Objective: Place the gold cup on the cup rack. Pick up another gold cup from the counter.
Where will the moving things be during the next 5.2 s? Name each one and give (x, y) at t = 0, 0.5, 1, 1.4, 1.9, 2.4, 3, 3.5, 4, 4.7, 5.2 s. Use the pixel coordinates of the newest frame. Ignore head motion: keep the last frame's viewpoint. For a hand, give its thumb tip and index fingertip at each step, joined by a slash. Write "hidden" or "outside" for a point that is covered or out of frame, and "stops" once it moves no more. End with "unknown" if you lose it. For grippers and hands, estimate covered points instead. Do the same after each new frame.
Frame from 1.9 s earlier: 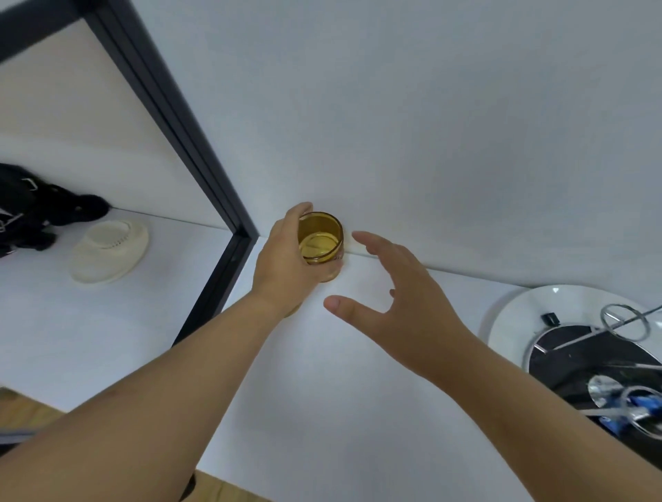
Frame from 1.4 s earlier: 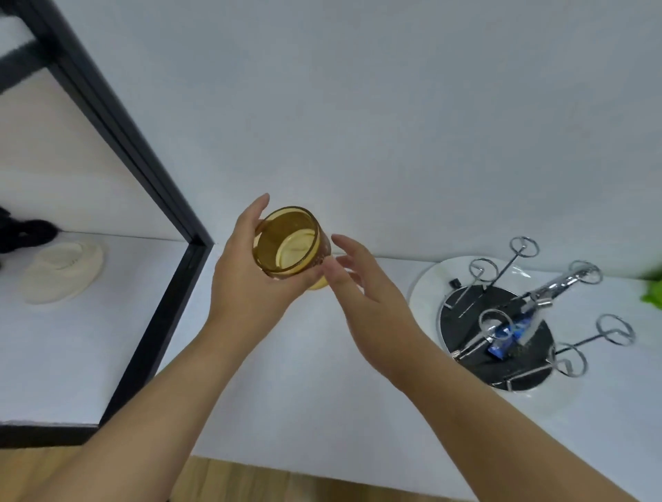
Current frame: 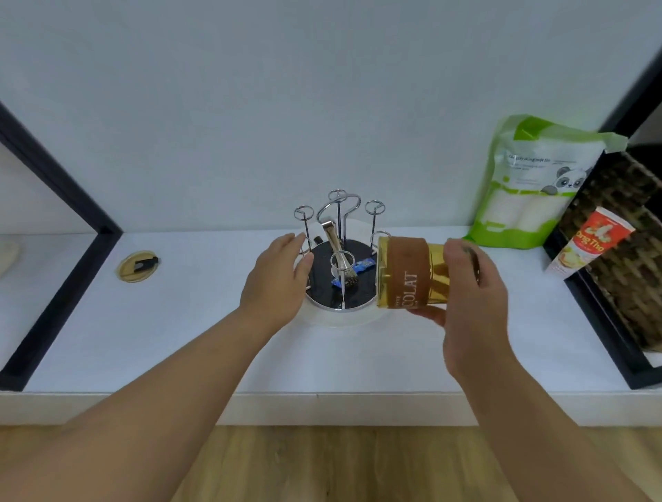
amber glass cup with brown band: (419, 272) (353, 252) (338, 276) (336, 280) (331, 279) (331, 276) (303, 264) (302, 260) (299, 256) hidden hidden
left hand: (306, 255)/(300, 235) (307, 247)/(304, 238) (308, 246)/(304, 236) (307, 246)/(303, 237) (305, 243)/(301, 232) (301, 244)/(299, 226) (305, 234)/(301, 219) (300, 256)/(301, 234) (300, 231)/(307, 209) unknown
right hand: (451, 242)/(443, 242) (337, 238)/(359, 195) (321, 279)/(335, 231) (319, 286)/(333, 238) (311, 289)/(330, 236) (314, 289)/(335, 230) (324, 285)/(341, 231) (338, 281)/(346, 239) (336, 255)/(354, 216) unknown

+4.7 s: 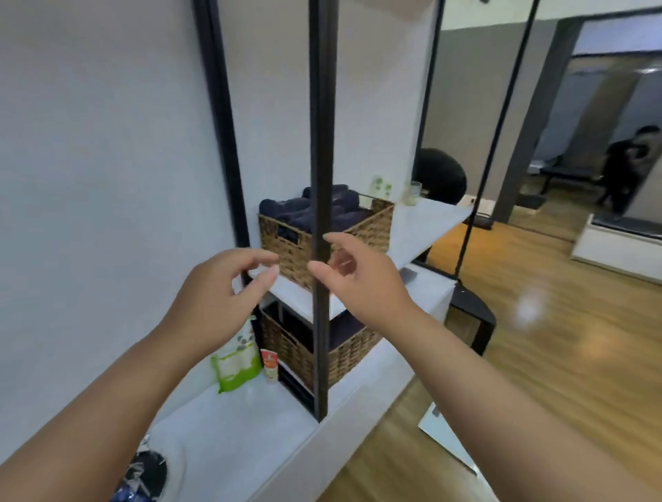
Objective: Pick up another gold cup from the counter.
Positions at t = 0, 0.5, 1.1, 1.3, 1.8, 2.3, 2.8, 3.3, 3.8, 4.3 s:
pale gold glass cup: (412, 194) (412, 194) (412, 194) (412, 194) (412, 194) (412, 194) (414, 191) (443, 165) (470, 156) (444, 175)
left hand: (273, 269)/(279, 259) (518, 187)/(505, 168) (502, 169)/(493, 157) (499, 172)/(490, 161) (451, 178)/(434, 168) (430, 186)/(410, 175) (426, 186)/(409, 175) (459, 160)/(441, 146) (510, 144)/(483, 121) (495, 182)/(470, 179)
right hand: (311, 263)/(322, 236) (575, 171)/(569, 158) (547, 166)/(550, 158) (536, 163)/(537, 156) (473, 169)/(471, 166) (445, 177)/(444, 175) (440, 177)/(439, 178) (454, 172)/(443, 184) (476, 150)/(462, 155) (477, 149)/(460, 160)

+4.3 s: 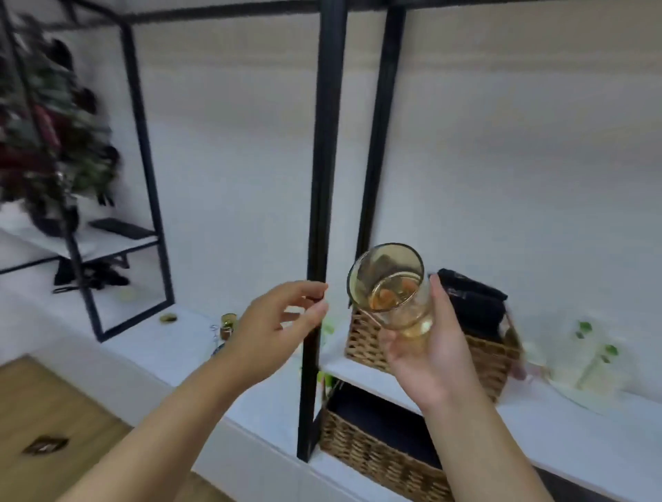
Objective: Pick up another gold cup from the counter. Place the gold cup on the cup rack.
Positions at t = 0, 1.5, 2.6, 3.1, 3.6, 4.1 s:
amber glass cup with brown band: (229, 325) (229, 325) (229, 325) (219, 324) (213, 331) (208, 338)
pale gold glass cup: (391, 290) (210, 263) (211, 342) (216, 347) (225, 348) (220, 337)
left hand: (325, 301)/(331, 287) (176, 249)/(183, 245) (207, 329)/(215, 321) (212, 331)/(215, 331) (216, 339)/(219, 338) (208, 337)/(216, 325)
right hand: (421, 278)/(391, 277) (208, 244)/(215, 252) (211, 327)/(215, 328) (216, 332)/(220, 333) (225, 333)/(230, 333) (210, 327)/(221, 318)

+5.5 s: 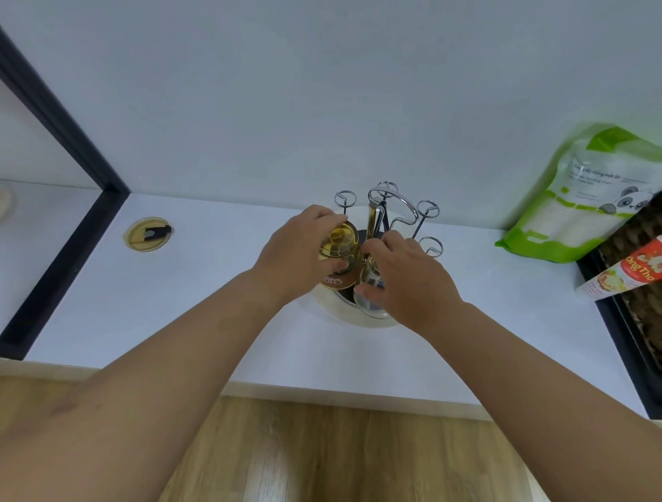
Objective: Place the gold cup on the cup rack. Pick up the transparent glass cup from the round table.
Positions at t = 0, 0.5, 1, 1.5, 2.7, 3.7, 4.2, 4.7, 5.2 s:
amber glass cup with brown band: (340, 254) (339, 247) (356, 201) (356, 201) (356, 201) hidden hidden hidden hidden
pale gold glass cup: (371, 285) (366, 283) (364, 269) (343, 256) (403, 256) hidden hidden hidden hidden
metal cup rack with round black base: (364, 264) (364, 264) (386, 265) (383, 267) (460, 262) hidden hidden hidden hidden
left hand: (345, 261)/(344, 214) (337, 253)/(343, 206) (380, 281)/(367, 245) (357, 259)/(355, 222) (512, 132)/(499, 101) unknown
right hand: (357, 286)/(366, 251) (343, 296)/(361, 237) (397, 292)/(411, 246) (387, 267)/(390, 257) (617, 120)/(608, 104) unknown

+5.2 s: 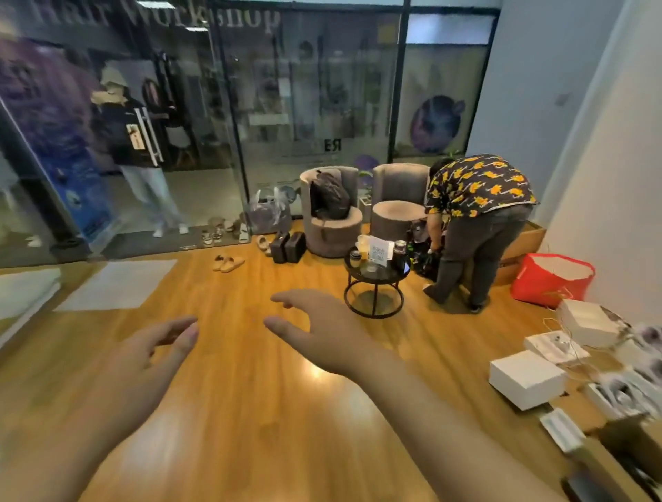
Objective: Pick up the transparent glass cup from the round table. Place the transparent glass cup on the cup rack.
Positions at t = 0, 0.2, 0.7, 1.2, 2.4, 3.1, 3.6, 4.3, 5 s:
transparent glass cup: (370, 269) (370, 269) (370, 269) (370, 269) (370, 269) (389, 241) (423, 201) (480, 189) outside
left hand: (192, 328)/(200, 316) (255, 271)/(261, 267) (312, 202)/(315, 201) (357, 206)/(356, 189) (380, 260)/(377, 249) (389, 235)/(390, 227) (415, 191)/(424, 180) (468, 155)/(477, 167) (660, 328)/outside
right hand: (266, 315)/(271, 297) (296, 264)/(301, 258) (336, 204)/(346, 210) (365, 200)/(375, 202) (382, 242)/(388, 245) (397, 238)/(395, 245) (427, 193)/(421, 196) (484, 185)/(481, 192) outside

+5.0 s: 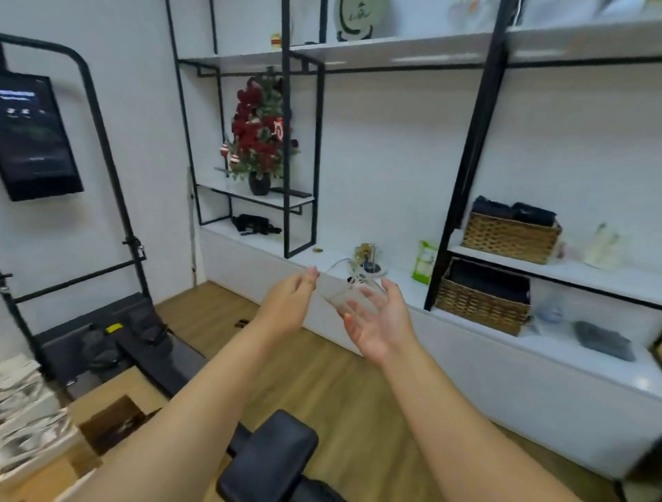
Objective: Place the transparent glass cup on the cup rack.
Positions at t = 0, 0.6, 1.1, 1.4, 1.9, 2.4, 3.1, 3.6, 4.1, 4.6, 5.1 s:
transparent glass cup: (357, 295) (456, 256) (432, 234) (412, 236) (388, 235) (378, 247) (373, 259) (371, 265) stops
left hand: (312, 265)/(321, 274) (427, 229)/(430, 237) (416, 213)/(416, 222) (395, 215)/(396, 220) (374, 221)/(375, 220) (361, 232)/(364, 230) (359, 254)/(363, 246) (358, 254)/(363, 247) (358, 254)/(362, 248) (361, 250)/(362, 248) (359, 248)/(362, 249)
right hand: (375, 279)/(353, 291) (473, 244)/(457, 248) (447, 220)/(441, 225) (421, 220)/(418, 225) (397, 218)/(397, 220) (381, 229)/(386, 229) (366, 245)/(373, 240) (363, 252)/(369, 246) (363, 258)/(369, 249) stops

